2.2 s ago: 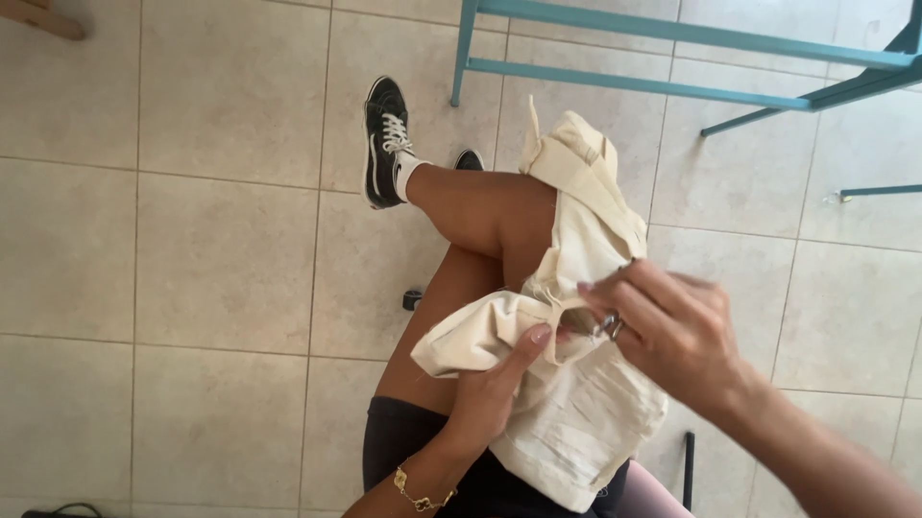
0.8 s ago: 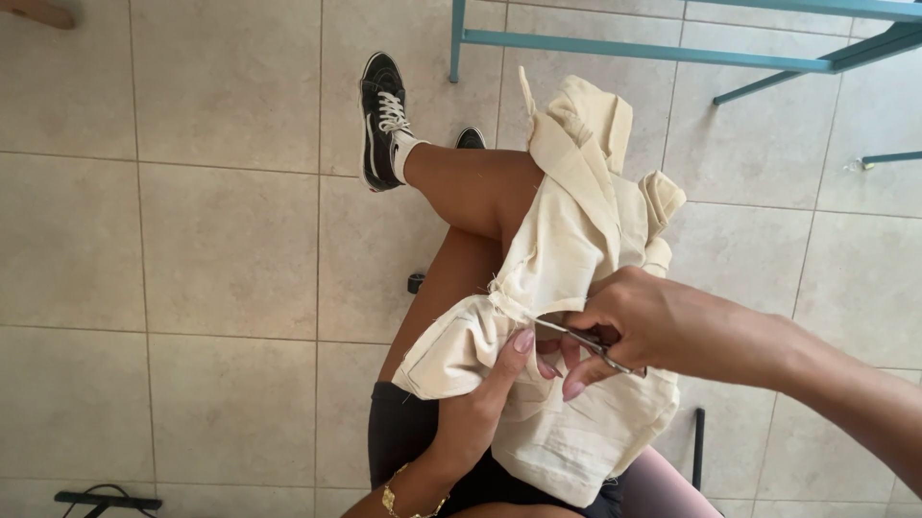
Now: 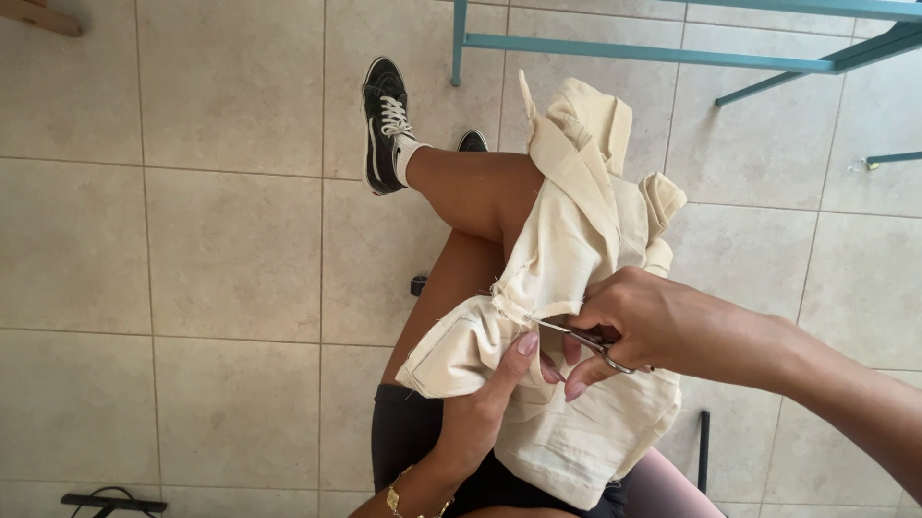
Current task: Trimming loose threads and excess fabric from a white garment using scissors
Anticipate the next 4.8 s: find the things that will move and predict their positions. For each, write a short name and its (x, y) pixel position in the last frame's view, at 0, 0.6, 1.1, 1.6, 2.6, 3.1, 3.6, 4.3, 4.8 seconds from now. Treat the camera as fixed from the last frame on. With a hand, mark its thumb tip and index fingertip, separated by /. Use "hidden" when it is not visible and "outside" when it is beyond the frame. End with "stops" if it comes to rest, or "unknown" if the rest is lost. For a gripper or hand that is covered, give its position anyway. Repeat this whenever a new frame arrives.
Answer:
cream white fabric garment: (555, 281) (554, 284) (548, 279) (652, 372) outside (650, 512) outside (610, 467) (615, 421)
small metal scissors: (583, 341) (634, 352) (625, 317) (826, 397) outside hidden hidden (724, 470) (754, 320)
left hand: (540, 336)/(549, 380) (535, 334)/(547, 382) (532, 368)/(526, 345) (631, 494)/(622, 446) outside (600, 444)/(610, 340) (600, 450)/(602, 403) outside (570, 376)/(575, 353)
right hand: (570, 401)/(579, 369) (586, 401)/(578, 350) (579, 315)/(579, 313) (785, 444)/(743, 393) (856, 426)/(885, 424) unknown

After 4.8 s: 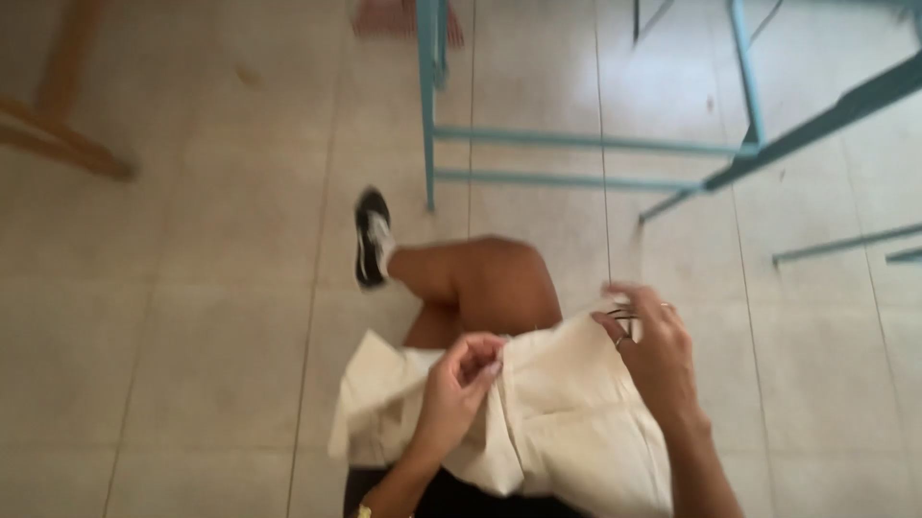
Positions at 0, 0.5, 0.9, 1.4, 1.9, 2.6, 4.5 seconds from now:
cream white fabric garment: (540, 410) (535, 362) (541, 353) (543, 352) (541, 361) (541, 356) (575, 328)
small metal scissors: (625, 322) (599, 375) (536, 424) (535, 422) (535, 421) (534, 417) hidden
left hand: (504, 377)/(507, 358) (528, 372)/(512, 387) (526, 370)/(524, 381) (529, 369)/(520, 388) (526, 377)/(524, 388) (526, 373)/(521, 392) (445, 426)/(456, 424)
right hand: (597, 329)/(608, 304) (557, 398)/(563, 380) (506, 446)/(521, 433) (509, 441)/(518, 429) (508, 438)/(519, 430) (510, 434)/(519, 425) (822, 388)/(867, 354)

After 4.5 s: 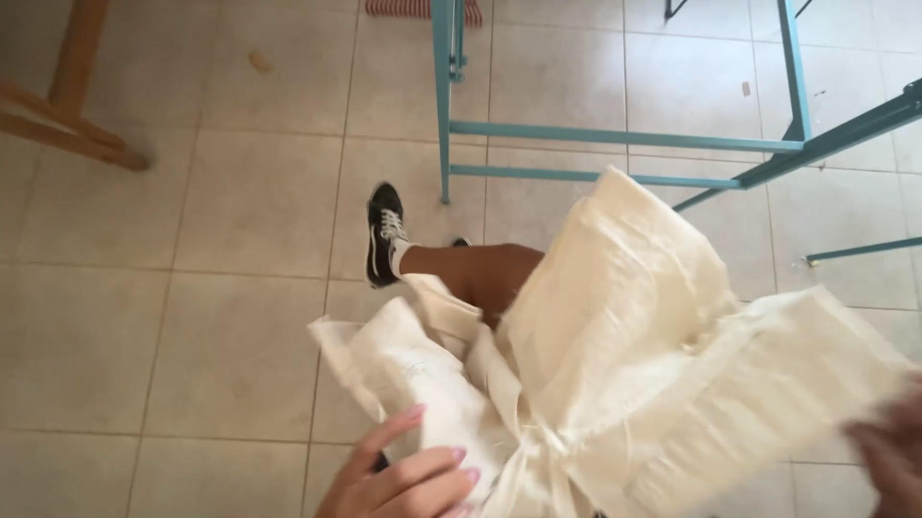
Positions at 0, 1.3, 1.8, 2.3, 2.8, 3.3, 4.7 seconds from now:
cream white fabric garment: (591, 367) (519, 345) (523, 344) (522, 349) (525, 347) (535, 338) (525, 342)
small metal scissors: hidden (620, 429) (548, 477) (591, 433) (612, 401) (603, 397) (568, 463)
left hand: (454, 480)/(465, 479) (549, 408)/(537, 409) (534, 416)/(536, 410) (533, 410)/(532, 411) (544, 409)/(539, 408) (554, 401)/(554, 403) (534, 397)/(538, 400)
right hand: (853, 435)/(904, 401) (586, 423)/(588, 407) (535, 487)/(544, 478) (560, 414)/(558, 406) (567, 403)/(568, 410) (570, 402)/(586, 379) (541, 498)/(550, 472)

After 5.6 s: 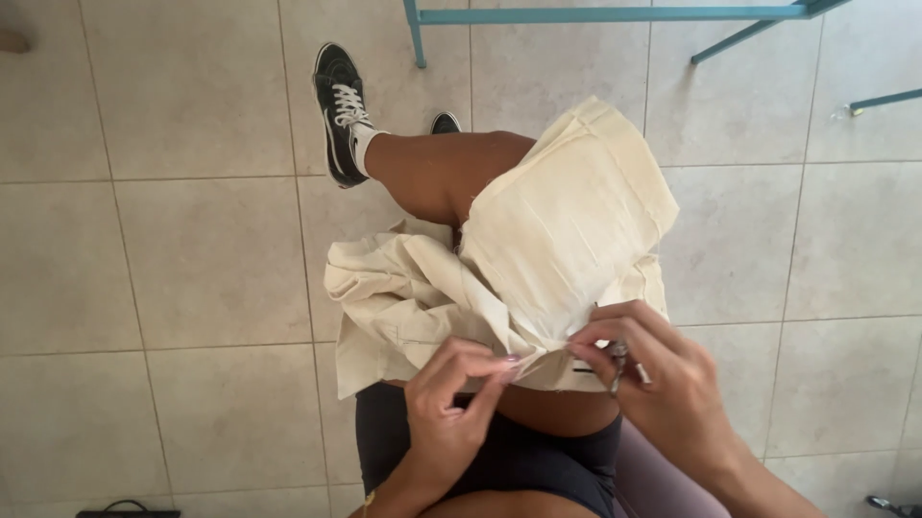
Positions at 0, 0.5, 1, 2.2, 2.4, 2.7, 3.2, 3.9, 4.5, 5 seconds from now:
cream white fabric garment: (519, 276) (517, 279) (511, 278) (513, 278) (512, 278) (511, 278) (512, 279) (509, 279) (515, 278) (551, 269)
small metal scissors: (619, 357) (618, 357) (558, 395) (578, 366) (636, 341) (633, 359) (554, 379) (583, 379) (602, 357) (609, 377)
left hand: (518, 367)/(515, 364) (539, 358)/(536, 353) (518, 357)/(519, 358) (518, 356)/(519, 357) (502, 357)/(501, 358) (541, 355)/(527, 336) (502, 339)/(518, 335) (501, 341)/(515, 338) (526, 357)/(502, 331) (556, 347)/(557, 337)
right hand: (569, 349)/(576, 344) (582, 356)/(594, 348) (525, 442)/(558, 418) (537, 369)/(553, 342) (579, 344)/(594, 333) (583, 357)/(595, 352) (519, 417)/(546, 396) (536, 398)/(551, 380) (560, 343)/(568, 330) (584, 361)/(592, 373)

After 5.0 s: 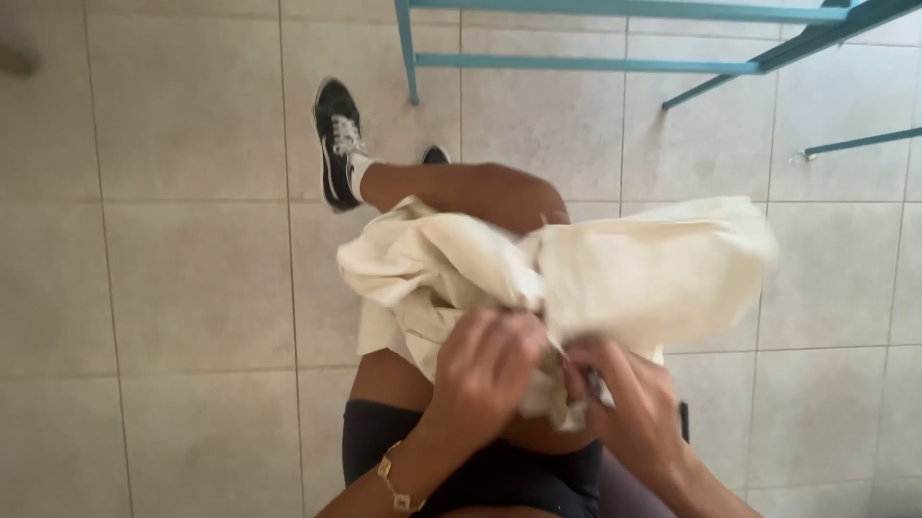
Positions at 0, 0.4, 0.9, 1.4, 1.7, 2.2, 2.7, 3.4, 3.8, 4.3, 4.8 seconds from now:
cream white fabric garment: (540, 281) (521, 277) (517, 279) (516, 280) (515, 279) (517, 283) (515, 274) stops
small metal scissors: (594, 383) (591, 441) (548, 369) (549, 363) (548, 363) (582, 343) (603, 356) (547, 360) (548, 358) (588, 348) (608, 322)
left hand: (546, 348)/(547, 340) (534, 327)/(535, 324) (528, 325)/(534, 322) (528, 323)/(533, 325) (529, 327)/(533, 325) (524, 329)/(530, 324) (550, 320)/(531, 305) (519, 312)/(535, 308) (523, 315)/(536, 307) (534, 313)/(541, 308) (548, 308)/(544, 307)
right hand: (570, 368)/(578, 380) (546, 408)/(568, 391) (515, 387)/(541, 374) (517, 380)/(539, 371) (514, 381)/(533, 368) (541, 340)/(565, 317) (561, 342)/(575, 338) (526, 372)/(538, 368) (527, 372)/(554, 373) (546, 351)/(575, 331) (583, 321)/(576, 303)

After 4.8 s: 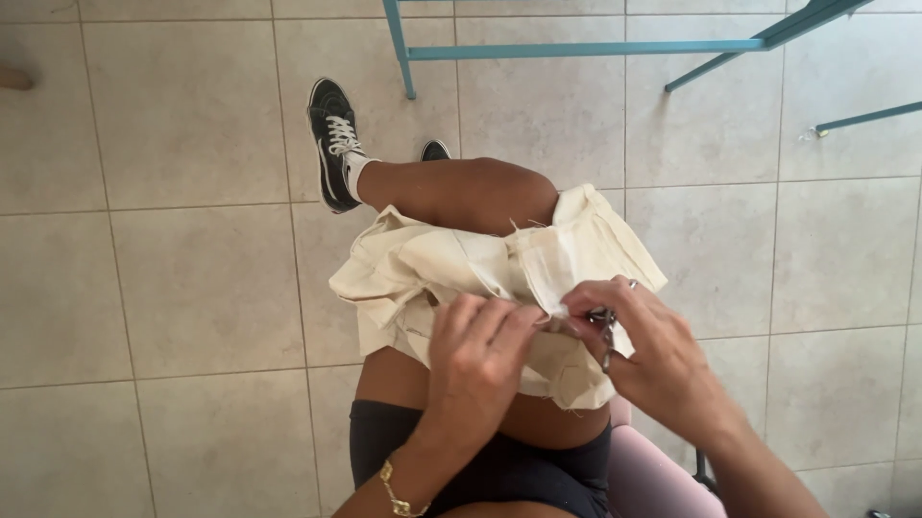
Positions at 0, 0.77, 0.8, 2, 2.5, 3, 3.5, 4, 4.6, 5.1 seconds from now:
small metal scissors: (605, 325) (551, 386) (552, 373) (563, 357) (599, 342) (631, 344) (541, 369) (549, 354) stops
left hand: (542, 314)/(538, 313) (537, 314)/(543, 317) (536, 314)/(542, 317) (532, 328)/(545, 326) (522, 331)/(535, 326) (538, 317)/(535, 313) (524, 306)/(536, 306) stops
right hand: (580, 325)/(571, 307) (527, 405)/(555, 387) (517, 407)/(546, 385) (532, 376)/(549, 363) (554, 336)/(572, 319) (583, 349)/(596, 340) (510, 392)/(532, 379) (528, 358)/(541, 357) stops

